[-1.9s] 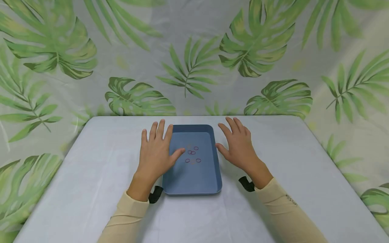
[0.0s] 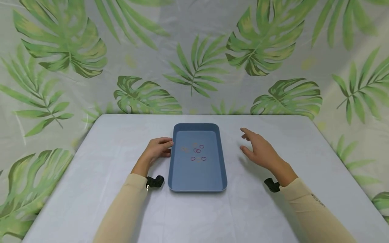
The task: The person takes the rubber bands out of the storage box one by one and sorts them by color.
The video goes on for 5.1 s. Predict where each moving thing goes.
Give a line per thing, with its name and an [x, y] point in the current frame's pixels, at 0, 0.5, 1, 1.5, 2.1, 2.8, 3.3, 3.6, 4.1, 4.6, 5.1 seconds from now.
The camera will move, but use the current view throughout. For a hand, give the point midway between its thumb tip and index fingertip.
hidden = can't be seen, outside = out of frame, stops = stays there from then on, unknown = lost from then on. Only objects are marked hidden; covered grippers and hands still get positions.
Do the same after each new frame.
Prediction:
orange rubber band: [196, 144] [196, 144] [196, 144] [196, 144] [196, 144] [196, 144] [195, 144] [196, 144] [194, 140] [203, 134] [223, 128]
right hand: [242, 137] [235, 138] [218, 133] [205, 129] [197, 135] [197, 142] [197, 144] [198, 143] [196, 138] [205, 133] [225, 126]

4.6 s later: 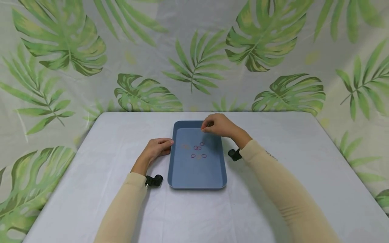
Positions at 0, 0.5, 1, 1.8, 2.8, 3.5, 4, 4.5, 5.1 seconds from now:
orange rubber band: [202, 132] [223, 125] [232, 129] [234, 147] stops
right hand: [205, 130] [225, 123] [234, 128] [236, 145] [236, 148] [232, 139] [220, 129] [204, 130] [201, 150]

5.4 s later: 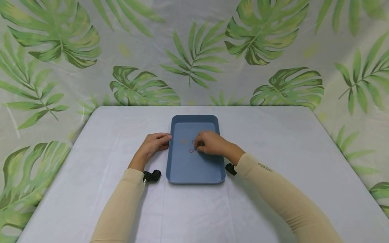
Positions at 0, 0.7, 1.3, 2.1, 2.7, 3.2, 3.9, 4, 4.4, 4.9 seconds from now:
orange rubber band: [196, 152] [197, 151] [197, 151] [210, 137] [233, 130] [241, 134] [240, 142] stops
right hand: [199, 148] [199, 151] [200, 151] [212, 134] [235, 128] [243, 133] [242, 140] stops

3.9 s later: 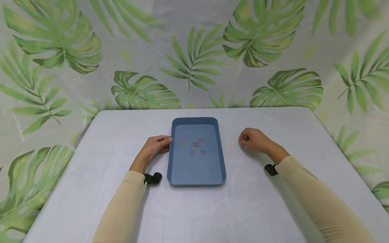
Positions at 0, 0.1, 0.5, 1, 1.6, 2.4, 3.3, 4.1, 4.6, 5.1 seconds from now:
right hand: [242, 142] [242, 143] [241, 143] [241, 144] [240, 140] [215, 126] [187, 131] [188, 140] stops

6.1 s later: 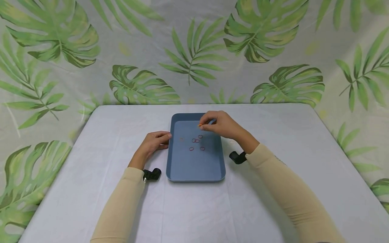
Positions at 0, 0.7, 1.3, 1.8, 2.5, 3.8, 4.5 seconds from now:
orange rubber band: [200, 126] [234, 130] [251, 137] [248, 141] stops
right hand: [202, 127] [235, 130] [252, 137] [250, 139] [249, 140] [231, 125] [196, 126]

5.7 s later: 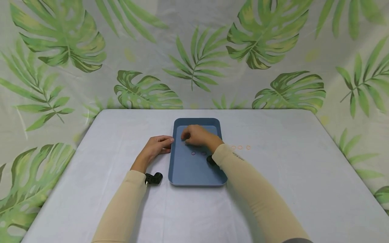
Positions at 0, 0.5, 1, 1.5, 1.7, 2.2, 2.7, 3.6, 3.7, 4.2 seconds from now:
orange rubber band: [184, 143] [184, 143] [184, 143] [184, 134] [190, 130] [218, 133] [252, 138] [259, 146] stops
right hand: [187, 141] [186, 143] [187, 143] [188, 133] [194, 131] [221, 132] [255, 137] [262, 145] stops

